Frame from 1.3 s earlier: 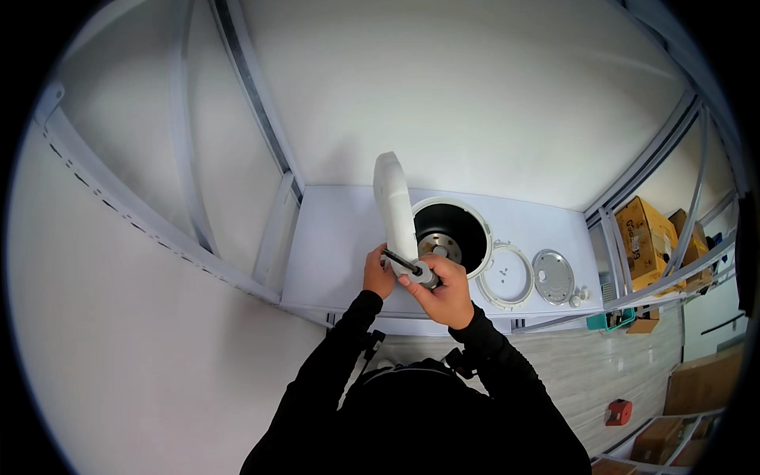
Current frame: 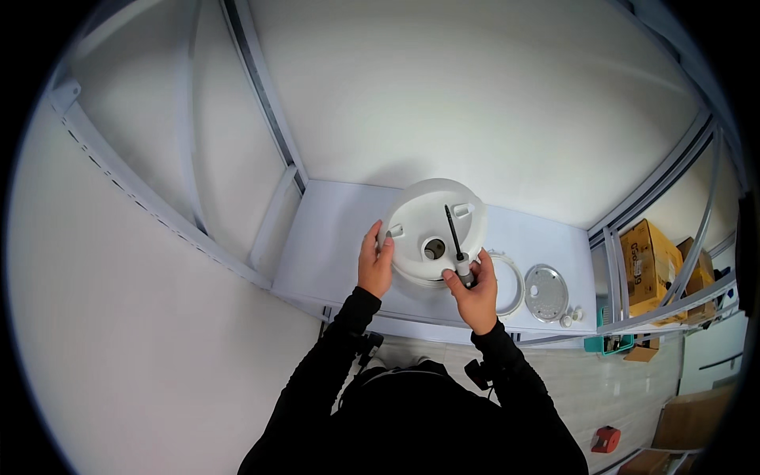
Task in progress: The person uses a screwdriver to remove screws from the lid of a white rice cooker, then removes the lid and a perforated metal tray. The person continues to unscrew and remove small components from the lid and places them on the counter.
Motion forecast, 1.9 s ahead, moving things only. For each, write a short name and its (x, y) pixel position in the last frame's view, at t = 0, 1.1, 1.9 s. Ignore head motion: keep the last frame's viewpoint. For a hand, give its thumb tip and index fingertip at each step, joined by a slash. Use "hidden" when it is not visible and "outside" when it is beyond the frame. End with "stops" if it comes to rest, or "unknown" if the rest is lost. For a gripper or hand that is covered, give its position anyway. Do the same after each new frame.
white rice cooker lid: (432, 228) (421, 239) (418, 237)
gray and black screwdriver: (460, 252) (454, 255) (465, 234)
left hand: (387, 239)/(379, 223) (388, 264)/(369, 248) (401, 283)/(391, 274)
right hand: (445, 273)/(472, 244) (453, 276)/(471, 241) (460, 260)/(469, 235)

